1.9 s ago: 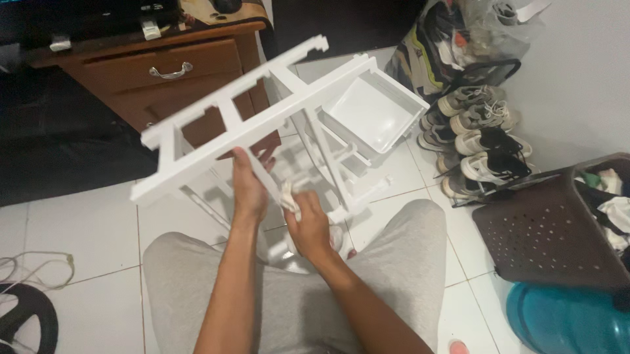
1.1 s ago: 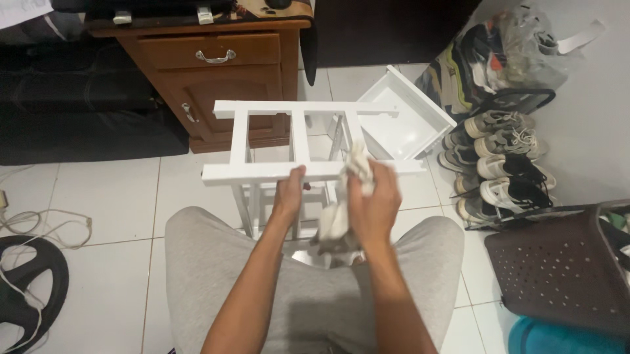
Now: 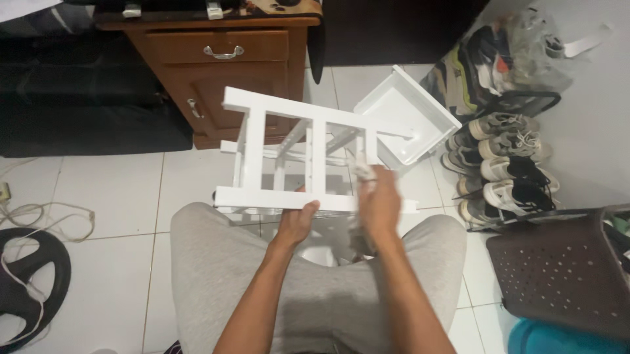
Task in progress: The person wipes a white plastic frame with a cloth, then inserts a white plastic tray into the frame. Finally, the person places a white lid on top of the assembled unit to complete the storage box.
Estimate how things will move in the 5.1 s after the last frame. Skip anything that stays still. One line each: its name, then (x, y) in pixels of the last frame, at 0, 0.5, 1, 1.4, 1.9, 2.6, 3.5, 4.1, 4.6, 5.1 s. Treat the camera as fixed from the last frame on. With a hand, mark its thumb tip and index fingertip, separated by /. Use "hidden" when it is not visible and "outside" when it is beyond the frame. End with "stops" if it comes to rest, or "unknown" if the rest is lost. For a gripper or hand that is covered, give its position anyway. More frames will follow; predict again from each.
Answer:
white plastic drawer frame: (305, 162) (294, 156) (310, 168) (333, 174) (313, 180) (317, 185) (327, 180) (307, 171) (286, 175) (284, 165)
off-white cloth: (361, 202) (323, 204) (337, 219) (346, 227) (383, 193) (335, 178) (378, 194) (423, 179) (370, 194) (371, 206)
left hand: (314, 204)/(316, 188) (303, 201)/(308, 185) (312, 210)/(305, 190) (321, 178)/(307, 166) (291, 148)/(311, 174) (315, 161)/(324, 182) (316, 151)/(332, 180) (300, 153)/(315, 174) (286, 159)/(309, 177) (313, 189)/(314, 184)
right hand: (362, 179)/(368, 167) (319, 179)/(318, 159) (316, 187)/(314, 178) (327, 209)/(333, 190) (404, 143)/(424, 143) (347, 171)/(344, 149) (393, 167)/(406, 153) (468, 128)/(497, 135) (390, 138)/(410, 122) (384, 160)/(394, 142)

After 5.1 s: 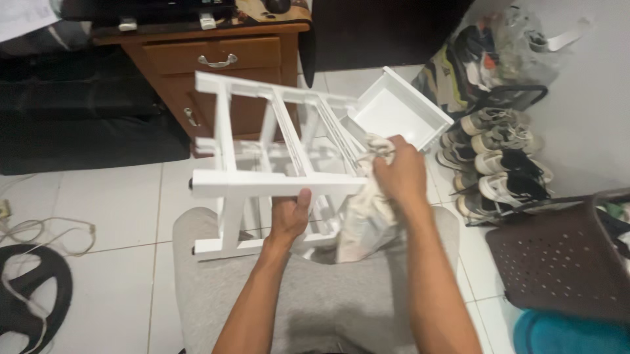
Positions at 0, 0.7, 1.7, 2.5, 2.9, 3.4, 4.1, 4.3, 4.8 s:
white plastic drawer frame: (281, 167) (322, 130) (286, 148) (286, 177) (286, 181) (293, 176) (300, 179) stops
off-white cloth: (366, 205) (384, 219) (356, 218) (305, 150) (319, 165) (353, 183) (310, 202) (331, 184) (331, 182)
left hand: (309, 189)/(310, 185) (301, 225)/(291, 220) (281, 137)/(290, 162) (295, 171)/(299, 184) (297, 173)/(302, 188) (299, 181)/(301, 196) (298, 161)/(312, 159) (302, 161)/(315, 183) (304, 161)/(318, 177)
right hand: (378, 159)/(387, 141) (367, 192)/(368, 179) (352, 194)/(360, 181) (297, 152)/(310, 127) (315, 130)/(317, 114) (324, 104)/(333, 105) (296, 183)/(300, 171) (323, 127)/(335, 112) (333, 143)/(336, 129)

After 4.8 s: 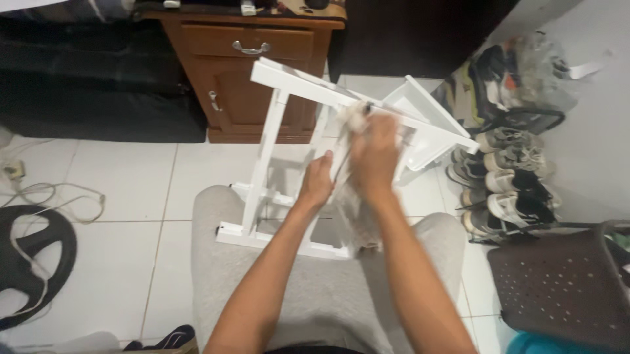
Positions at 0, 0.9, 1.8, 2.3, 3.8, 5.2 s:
off-white cloth: (354, 172) (353, 166) (402, 188) (376, 175) (383, 201) (348, 191)
left hand: (326, 151)/(336, 169) (334, 159)/(334, 174) (352, 173)/(343, 183) (353, 174)/(347, 182) (354, 189)/(350, 188) (339, 189)/(341, 177)
right hand: (360, 134)/(365, 121) (363, 125)/(366, 110) (430, 147)/(443, 148) (390, 147)/(398, 136) (388, 144)/(391, 140) (356, 179)/(367, 173)

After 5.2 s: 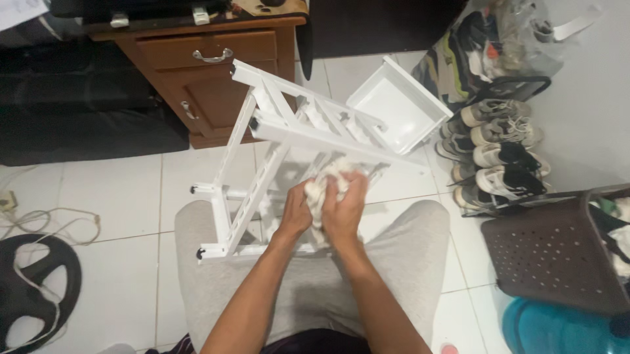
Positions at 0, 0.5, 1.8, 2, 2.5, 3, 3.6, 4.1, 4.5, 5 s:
white plastic drawer frame: (290, 167) (286, 166) (336, 125) (301, 150) (270, 164) (285, 171) (306, 188) (306, 193) (319, 201) (305, 203)
off-white cloth: (325, 195) (367, 180) (348, 209) (320, 210) (320, 177) (334, 195) (314, 226) (356, 217) (361, 237) (356, 244)
left hand: (318, 191)/(319, 179) (312, 164)/(311, 166) (315, 156)/(329, 142) (288, 138)/(308, 143) (286, 174)/(290, 165) (291, 204)/(298, 201) (297, 224)/(303, 231) (299, 232)/(308, 225) (284, 207)/(269, 197) (335, 180)/(311, 193)
right hand: (331, 181)/(341, 175) (395, 129)/(416, 126) (329, 189)/(343, 173) (326, 202)/(329, 189) (317, 175)/(328, 163) (328, 170)/(338, 154) (294, 213)/(300, 202) (345, 186)/(366, 173) (358, 205)/(367, 197) (348, 212)/(357, 202)

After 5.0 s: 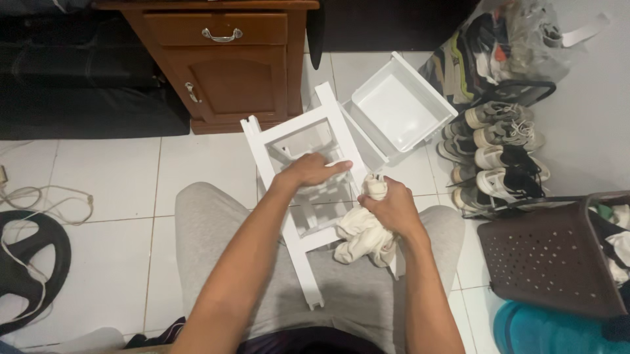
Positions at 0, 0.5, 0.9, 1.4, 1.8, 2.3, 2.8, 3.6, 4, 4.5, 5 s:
white plastic drawer frame: (317, 187) (302, 155) (295, 145) (304, 134) (300, 159) (289, 180) (291, 177) (287, 151) (274, 137) (326, 118) (300, 136)
off-white cloth: (366, 230) (401, 186) (371, 207) (373, 190) (439, 160) (359, 145) (366, 162) (388, 169) (363, 181) (368, 178) (371, 189)
left hand: (349, 165)/(321, 178) (317, 109)/(301, 137) (316, 104)/(307, 128) (304, 78)/(294, 120) (294, 114)/(301, 148) (292, 151)/(306, 171) (282, 149)/(295, 173) (277, 158)/(286, 180) (280, 180)/(274, 172) (298, 186)/(295, 181) (303, 123)/(302, 152)
right hand: (360, 198)/(369, 189) (431, 145)/(455, 143) (362, 182)/(377, 166) (382, 161)/(391, 156) (462, 118)/(480, 121) (354, 138)/(364, 130) (362, 154)/(375, 141) (338, 148)/(341, 139) (335, 166)/(349, 161) (357, 179)/(364, 174) (359, 185)/(367, 182)

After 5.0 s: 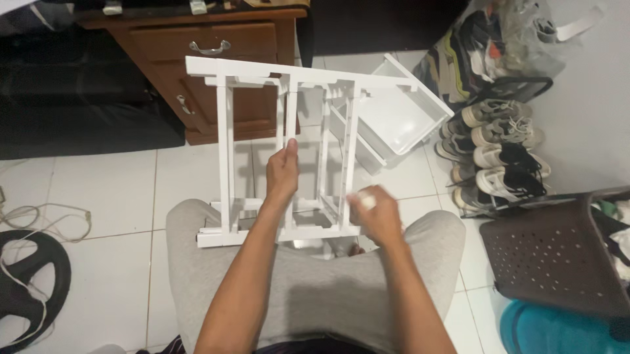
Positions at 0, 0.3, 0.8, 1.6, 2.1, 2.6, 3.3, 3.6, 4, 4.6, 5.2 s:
white plastic drawer frame: (290, 152) (285, 157) (283, 162) (292, 168) (297, 169) (299, 170) (304, 174) (299, 177) (297, 180) (300, 179) (304, 181)
off-white cloth: (366, 202) (423, 183) (361, 170) (344, 159) (343, 168) (346, 177) (357, 189) (348, 194) (351, 202) stops
left hand: (293, 140)/(294, 169) (276, 139)/(285, 169) (272, 146)/(285, 173) (281, 164)/(299, 181) (285, 166)/(302, 174) (285, 165)/(303, 186) (289, 164)/(306, 186) (285, 164)/(303, 187) (365, 128)/(366, 105) (369, 121)/(374, 107) (297, 108)/(309, 103)
right hand: (354, 198)/(362, 195) (477, 143)/(476, 149) (328, 171)/(347, 154) (292, 170)/(289, 154) (298, 172)/(296, 156) (322, 183)/(314, 167) (363, 159)/(375, 158) (345, 175)/(363, 161) (346, 187)/(361, 174) (350, 188)/(362, 179) (353, 181)/(364, 178)

